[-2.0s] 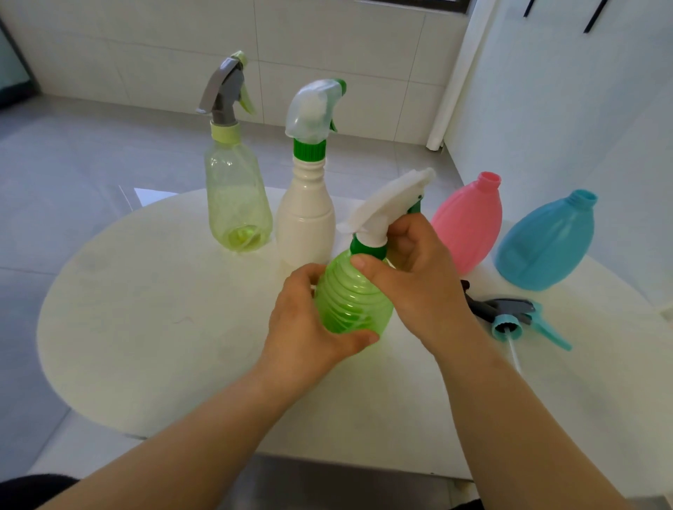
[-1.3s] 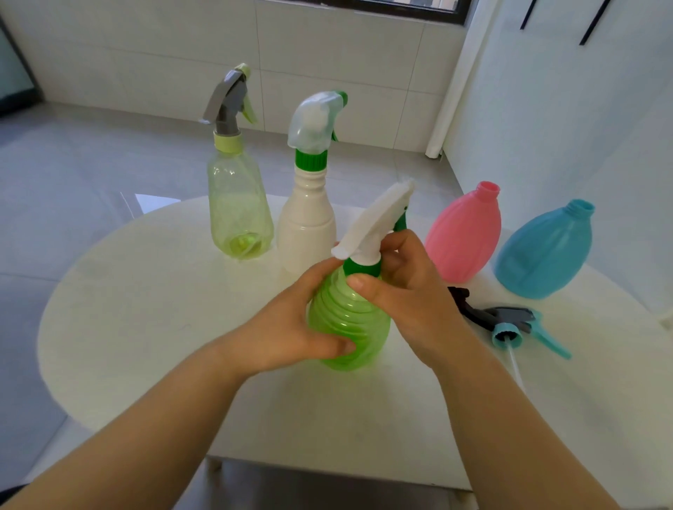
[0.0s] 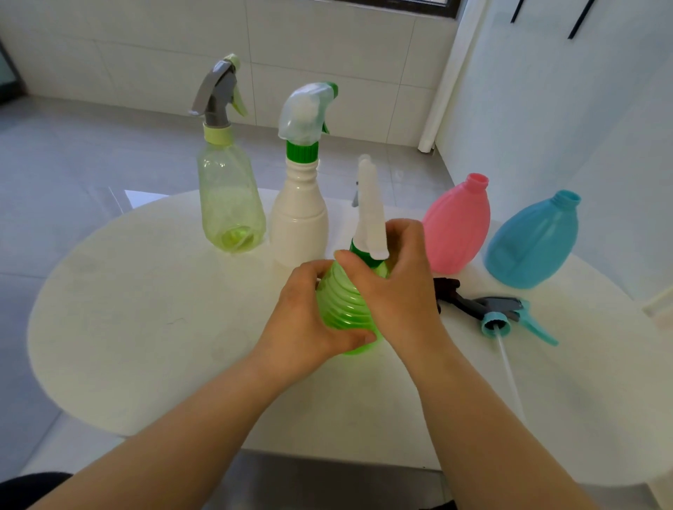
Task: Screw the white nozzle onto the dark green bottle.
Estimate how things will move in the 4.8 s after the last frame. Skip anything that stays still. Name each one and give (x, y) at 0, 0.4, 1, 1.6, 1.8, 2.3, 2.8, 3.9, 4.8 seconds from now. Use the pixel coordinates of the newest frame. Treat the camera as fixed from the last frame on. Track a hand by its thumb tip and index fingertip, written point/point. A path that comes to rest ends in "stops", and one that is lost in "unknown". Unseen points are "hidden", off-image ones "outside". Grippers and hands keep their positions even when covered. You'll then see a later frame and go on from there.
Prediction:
green ribbed bottle: (346, 300) (345, 300) (349, 299) (347, 297) (351, 297) (359, 307) (355, 301) (375, 221) (374, 227)
white spray nozzle with green collar: (369, 211) (369, 211) (366, 210) (368, 210) (369, 210) (380, 216) (424, 206) (409, 137) (393, 155)
left hand: (373, 337)/(344, 270) (375, 338)/(339, 268) (372, 339)/(341, 275) (370, 337)/(336, 265) (370, 336)/(336, 266) (371, 342)/(339, 268) (362, 361)/(347, 279) (331, 333)/(322, 285) (330, 331)/(323, 285)
right hand: (333, 254)/(369, 232) (331, 250)/(372, 237) (339, 255)/(358, 215) (340, 257)/(368, 235) (340, 257)/(352, 219) (324, 259)/(329, 236) (354, 236)/(362, 245) (378, 166)/(388, 152) (394, 215)/(423, 180)

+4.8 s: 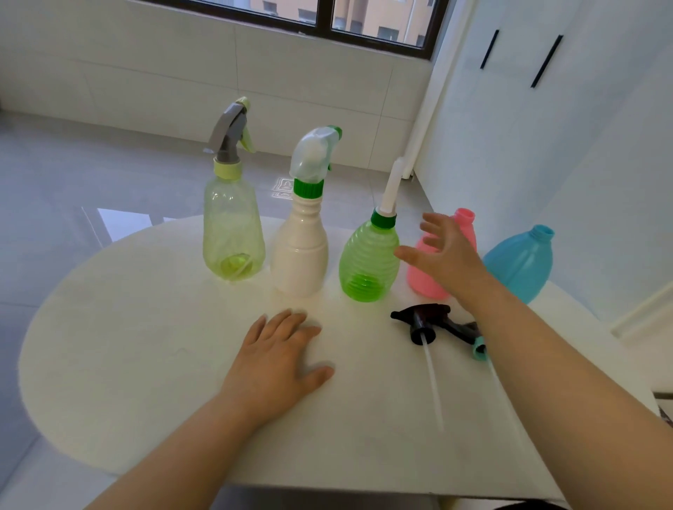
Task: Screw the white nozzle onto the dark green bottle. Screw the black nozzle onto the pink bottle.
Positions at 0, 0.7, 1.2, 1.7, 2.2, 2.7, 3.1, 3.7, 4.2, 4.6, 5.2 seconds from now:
pink bottle: (436, 258) (436, 258) (436, 258) (436, 258) (453, 260) (463, 268) (485, 272) (373, 338) (376, 331) (368, 330) (348, 334)
black spray nozzle: (425, 319) (415, 317) (546, 291) (615, 291) (608, 287) (616, 285) (636, 285) (666, 242) (552, 234) (440, 251) (387, 254)
left hand: (333, 358)/(324, 313) (332, 355)/(321, 311) (346, 369)/(342, 335) (490, 233)/(450, 194) (472, 275)/(441, 228) (495, 237)/(471, 219) (509, 233)/(512, 222) (412, 312)/(427, 291) (410, 359)/(399, 272) (399, 369)/(381, 281) (385, 365)/(363, 285)
right hand: (392, 246)/(417, 214) (396, 329)/(395, 319) (510, 296)/(503, 299) (561, 294)/(559, 297) (556, 290)/(553, 294) (564, 288)/(561, 287) (586, 285)/(579, 280) (609, 243)/(592, 232) (471, 252)/(482, 243) (389, 279)/(401, 262) (338, 288)/(349, 262)

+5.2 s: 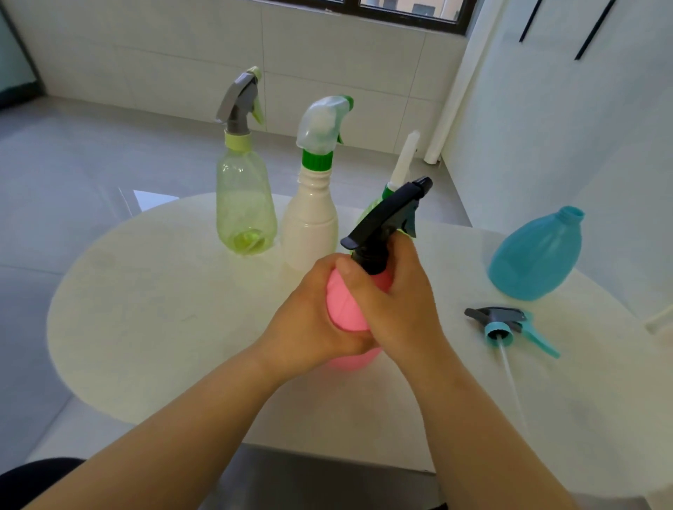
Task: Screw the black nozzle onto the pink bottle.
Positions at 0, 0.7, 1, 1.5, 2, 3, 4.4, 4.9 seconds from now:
pink bottle: (349, 308) (353, 309) (347, 312) (349, 313) (348, 312) (355, 309) (373, 298) (458, 254)
black spray nozzle: (384, 221) (393, 231) (383, 245) (357, 228) (375, 220) (386, 222) (474, 231) (518, 174)
left hand: (384, 340)/(366, 259) (381, 346)/(361, 259) (367, 357)/(352, 268) (358, 351)/(358, 268) (356, 348)/(352, 266) (367, 345)/(349, 262) (366, 357)/(332, 256) (345, 334)/(336, 287)
right hand: (339, 260)/(351, 233) (350, 261)/(358, 242) (341, 271)/(366, 232) (340, 272)/(373, 245) (339, 269)/(373, 236) (340, 259)/(355, 234) (424, 246)/(423, 239) (478, 187)/(484, 189)

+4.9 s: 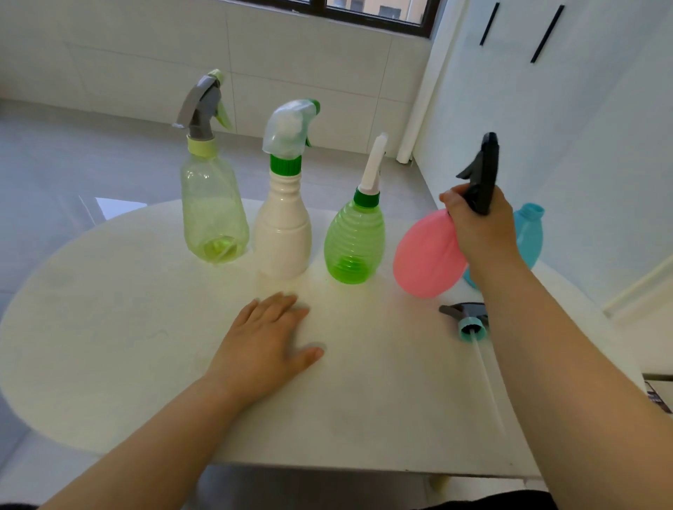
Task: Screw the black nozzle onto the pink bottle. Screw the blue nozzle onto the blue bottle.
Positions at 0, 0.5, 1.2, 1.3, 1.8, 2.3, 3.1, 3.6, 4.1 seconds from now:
pink bottle: (430, 253) (415, 252) (421, 240) stops
black spray nozzle: (482, 175) (449, 179) stops
blue bottle: (525, 237) (525, 237) (525, 237) (525, 237) (525, 237) (525, 237) (517, 259) (525, 310) (414, 336)
blue and gray spray nozzle: (470, 317) (470, 317) (468, 317) (467, 313) (605, 299) outside outside outside hidden
left hand: (323, 340)/(312, 292) (324, 339)/(313, 293) (323, 336)/(313, 293) (323, 335)/(312, 293) (320, 337)/(311, 299) (517, 293)/(519, 268) (543, 220)/(529, 205) (533, 269)/(543, 256) (444, 300)/(439, 282)
right hand: (446, 187)/(451, 189) (415, 203)/(425, 193) (436, 316)/(478, 309) (440, 318)/(465, 314) (543, 284)/(523, 297) (647, 308)/(649, 297) outside outside outside

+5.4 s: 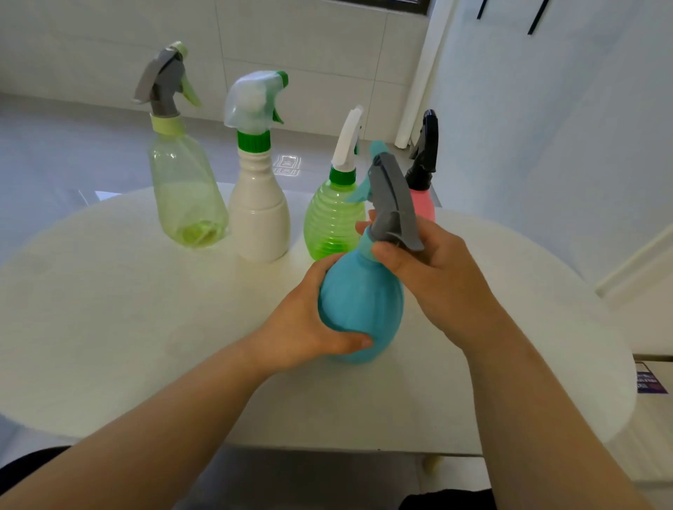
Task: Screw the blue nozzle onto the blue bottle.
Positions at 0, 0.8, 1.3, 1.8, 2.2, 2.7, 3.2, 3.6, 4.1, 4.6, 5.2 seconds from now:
blue bottle: (361, 301) (358, 310) (372, 305) (374, 305) (370, 306) (365, 311) (363, 299) (363, 296) (373, 298) (372, 299) (384, 318)
blue and gray spray nozzle: (389, 201) (400, 213) (412, 212) (409, 213) (402, 212) (401, 214) (402, 216) (409, 224) (387, 224) (381, 212) (406, 224)
left hand: (371, 341)/(360, 257) (359, 352)/(351, 253) (391, 355)/(357, 275) (405, 351)/(365, 259) (387, 340)/(370, 252) (384, 347)/(373, 261) (394, 331)/(353, 255) (393, 335)/(352, 258) (385, 336)/(372, 254) (382, 337)/(370, 252) (402, 355)/(393, 265)
right hand: (367, 244)/(364, 224) (351, 258)/(353, 242) (362, 257)/(370, 239) (362, 259)/(371, 244) (356, 257)/(367, 244) (355, 265)/(363, 242) (377, 248)/(384, 237) (367, 251)/(387, 238) (391, 254)/(388, 232) (372, 254)/(375, 233) (364, 265)/(374, 246)

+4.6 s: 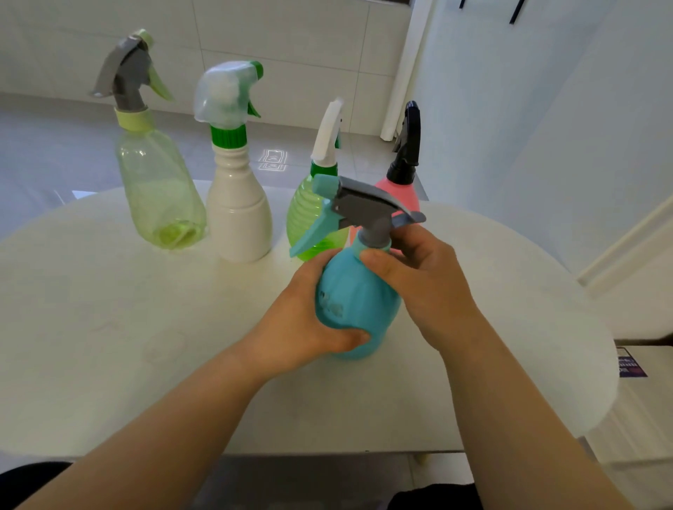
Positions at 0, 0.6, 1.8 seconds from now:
blue bottle: (356, 298) (369, 317) (374, 316)
blue and gray spray nozzle: (363, 208) (389, 221) (419, 218)
left hand: (367, 337)/(353, 249) (387, 355)/(377, 263) (363, 359)/(337, 252)
right hand: (355, 252)/(357, 230) (347, 264)/(356, 243) (372, 269)/(368, 246)

